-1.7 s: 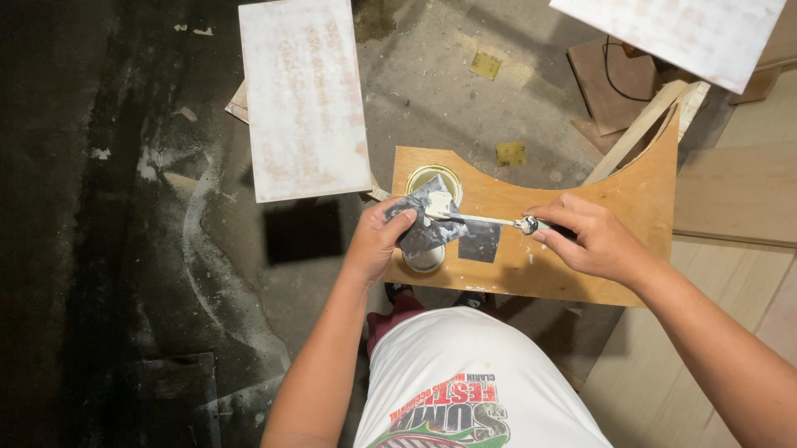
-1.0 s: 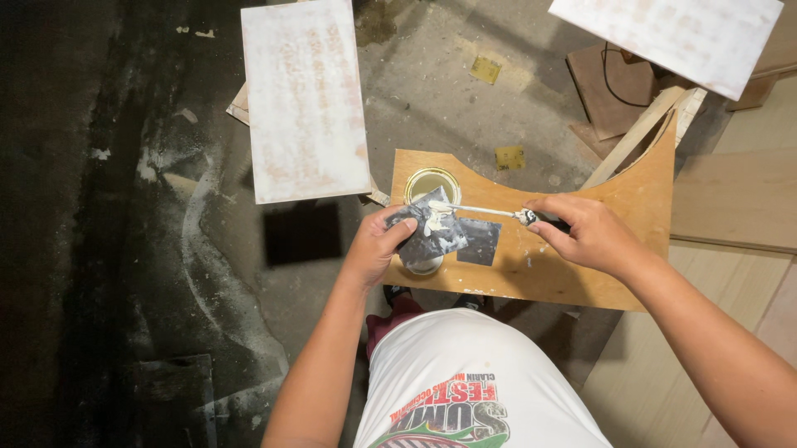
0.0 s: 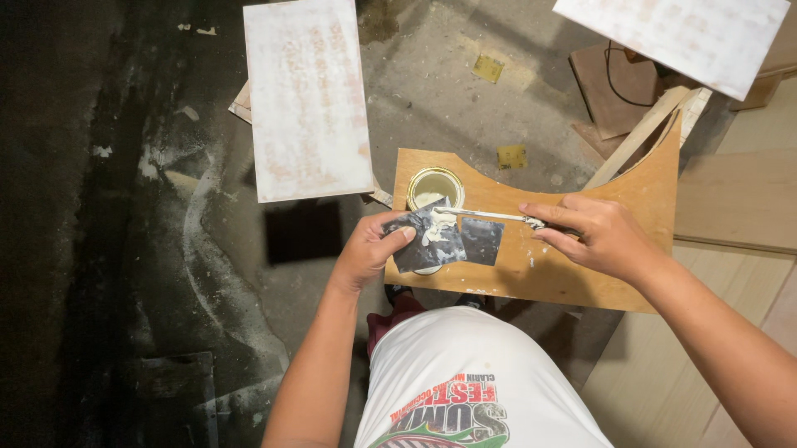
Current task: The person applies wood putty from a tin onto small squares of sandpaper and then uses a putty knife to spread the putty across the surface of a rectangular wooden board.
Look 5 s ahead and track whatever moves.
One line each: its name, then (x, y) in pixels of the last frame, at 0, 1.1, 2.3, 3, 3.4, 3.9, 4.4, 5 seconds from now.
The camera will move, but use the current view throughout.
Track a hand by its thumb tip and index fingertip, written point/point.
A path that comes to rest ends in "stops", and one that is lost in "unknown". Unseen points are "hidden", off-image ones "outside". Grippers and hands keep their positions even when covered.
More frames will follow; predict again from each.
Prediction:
metal scraper blade with a blob of white putty: (426, 236) (402, 229) (401, 235) (393, 232) (395, 228) (390, 209) (418, 209) (422, 216)
screwdriver with gray-green handle: (526, 220) (497, 232) (496, 226) (463, 199) (476, 202) (525, 215) (521, 225) (520, 224)
left hand: (413, 232)/(419, 221) (393, 221)/(395, 212) (391, 230)/(394, 219) (380, 230)/(381, 219) (384, 225)/(385, 215) (377, 207)/(387, 201) (403, 204)/(411, 196) (409, 211)/(413, 197)
right hand: (540, 233)/(525, 210) (516, 251)/(499, 224) (520, 230)/(511, 225) (478, 197)/(482, 200) (483, 206)/(486, 202) (540, 222)/(537, 216) (539, 236)/(532, 226) (537, 241)/(524, 221)

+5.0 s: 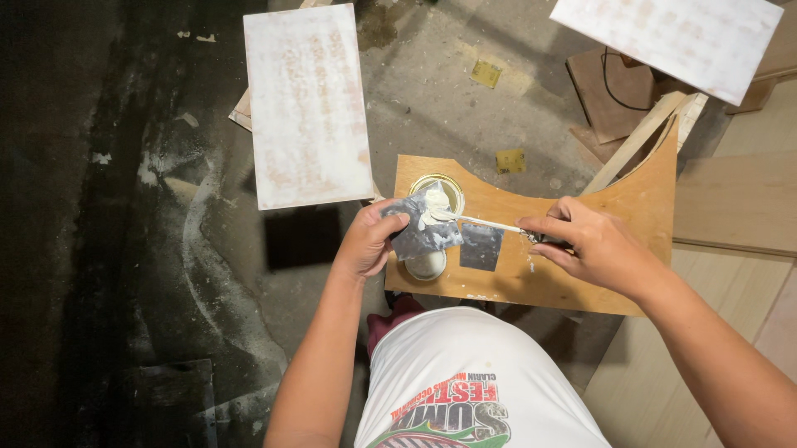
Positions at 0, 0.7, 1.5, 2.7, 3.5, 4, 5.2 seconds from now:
metal scraper blade with a blob of white putty: (423, 223) (427, 227) (421, 234) (396, 242) (412, 248) (413, 254) (423, 249)
screwdriver with gray-green handle: (522, 230) (525, 229) (518, 235) (498, 249) (491, 235) (520, 240) (543, 207)
left hand: (411, 217)/(414, 204) (411, 223)/(422, 212) (409, 228)/(414, 215) (380, 241)/(384, 230) (399, 241)/(406, 230) (396, 246)/(413, 234) (411, 244)/(418, 234)
right hand: (539, 247)/(526, 227) (547, 236)/(531, 227) (538, 242)/(543, 246) (509, 264)/(494, 249) (507, 249)/(487, 234) (533, 254)/(514, 233) (529, 227)/(537, 211)

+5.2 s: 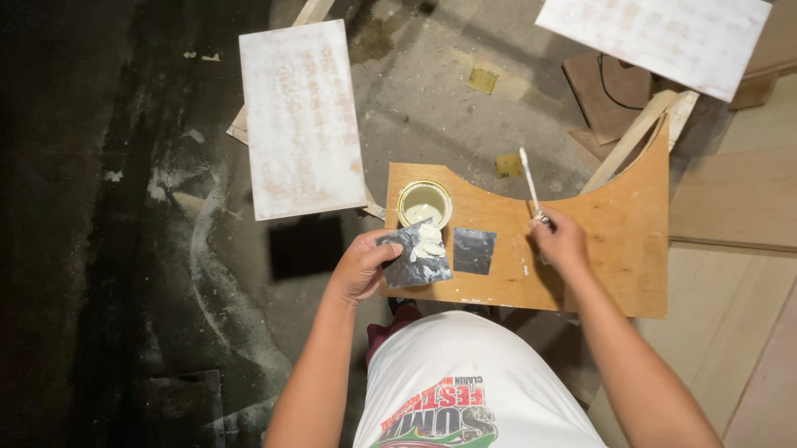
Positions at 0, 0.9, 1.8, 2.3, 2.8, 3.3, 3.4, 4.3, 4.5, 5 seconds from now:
metal scraper blade with a blob of white putty: (415, 255) (400, 279) (360, 281) (359, 280) (389, 291) (428, 285) (424, 282) (369, 285) (375, 284) (381, 276)
dark square metal scraper blade: (473, 251) (473, 251) (473, 251) (473, 251) (473, 251) (462, 252) (462, 253) (472, 269) (473, 274) (495, 298)
round gold tin lid with white underside: hidden (424, 266) (427, 206) (409, 211) (426, 205) stops
left hand: (403, 250)/(410, 240) (387, 279)/(391, 268) (351, 280)/(353, 268) (344, 281)/(346, 266) (374, 297)/(379, 281) (417, 292)/(415, 275) (413, 290)/(409, 272) (355, 285)/(360, 272) (361, 282)/(370, 270) (369, 282)/(377, 263)
right hand: (525, 231)/(533, 215) (440, 268)/(443, 260) (434, 231)/(428, 232) (394, 233)/(402, 192) (449, 244)/(444, 242) (459, 270)/(458, 234) (460, 279)/(456, 233) (445, 322)/(452, 263) (463, 298)/(460, 274) (506, 295)/(516, 278)

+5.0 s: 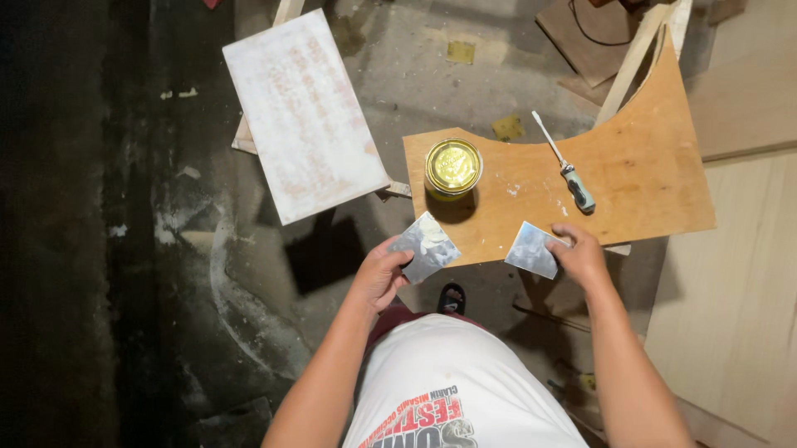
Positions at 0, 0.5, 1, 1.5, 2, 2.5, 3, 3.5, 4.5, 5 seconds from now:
metal scraper blade with a blob of white putty: (425, 248) (384, 244) (259, 199) (205, 160) (211, 155) (207, 152) (208, 154) (224, 164) (299, 205) (298, 205)
dark square metal scraper blade: (537, 250) (541, 251) (309, 165) (234, 137) (196, 118) (175, 113) (140, 130) (176, 157) (224, 21) (227, 30)
left hand: (414, 255)/(417, 236) (371, 242)/(374, 245) (250, 179)/(258, 181) (202, 140)/(198, 159) (206, 141)/(199, 164) (204, 139)/(195, 159) (201, 139)/(200, 154) (218, 151)/(218, 168) (293, 196)/(294, 209) (287, 196)/(300, 196)
right hand: (547, 244)/(553, 225) (553, 237)/(543, 220) (338, 169)/(341, 164) (285, 150)/(276, 137) (261, 142)/(245, 124) (247, 137)/(227, 118) (226, 152)/(202, 143) (257, 187)/(220, 172) (261, 30)/(264, 35) (261, 48)/(255, 48)

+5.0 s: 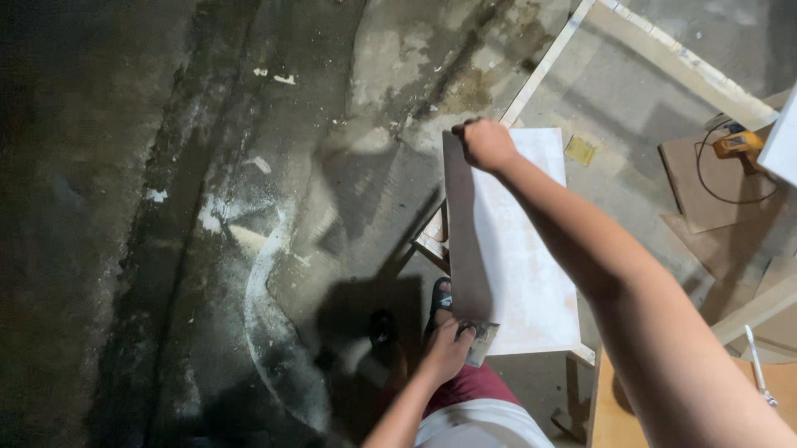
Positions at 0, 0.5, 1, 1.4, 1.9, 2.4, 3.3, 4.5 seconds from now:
metal scraper blade with a blob of white putty: (477, 341) (477, 340) (478, 342) (478, 341) (479, 342) (480, 358) (447, 381) (448, 356)
dark square metal scraper blade: (464, 129) (456, 144) (455, 146) (457, 155) (457, 172) (459, 197) (464, 277) (518, 185)
left hand: (471, 328)/(477, 327) (476, 333)/(476, 329) (475, 333)/(479, 330) (475, 333)/(477, 328) (475, 336)/(478, 335) (477, 351)/(471, 358) (436, 362)/(454, 341) (440, 339)/(435, 341)
right hand: (470, 142)/(459, 136) (466, 160)/(450, 136) (463, 161)/(449, 144) (469, 172)/(452, 151) (470, 190)/(451, 167) (472, 214)/(453, 195) (473, 296)/(452, 274) (518, 190)/(518, 182)

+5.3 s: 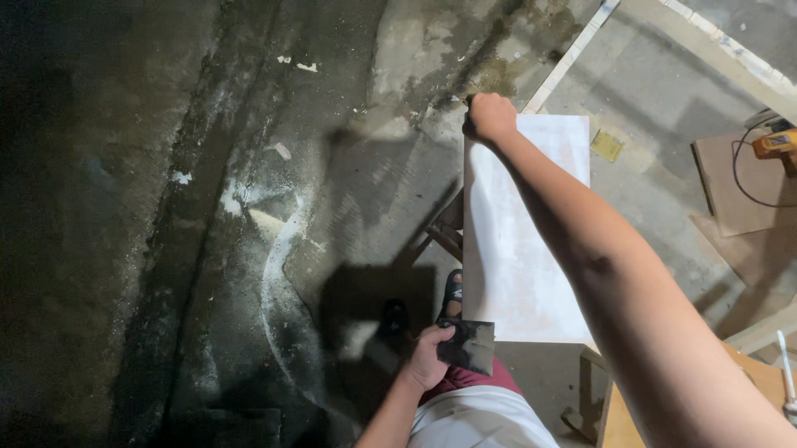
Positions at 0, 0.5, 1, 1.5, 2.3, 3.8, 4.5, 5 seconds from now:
metal scraper blade with a blob of white putty: (467, 345) (464, 343) (469, 344) (465, 349) (457, 337) (436, 304) (440, 308) (429, 307)
dark square metal scraper blade: (471, 115) (478, 143) (479, 197) (484, 242) (492, 321) (467, 343) (529, 313) (523, 304)
left hand: (453, 330)/(459, 326) (453, 328)/(462, 329) (462, 327)/(457, 330) (454, 331)/(463, 324) (444, 322)/(457, 314) (425, 293)/(432, 299) (422, 288)/(425, 292) (416, 285)/(417, 292)
right hand: (479, 116)/(477, 113) (496, 156)/(480, 146) (492, 210)/(471, 195) (493, 259)/(471, 239) (489, 342)/(473, 326) (483, 362)/(453, 342) (531, 319)/(521, 306) (540, 311)/(536, 310)

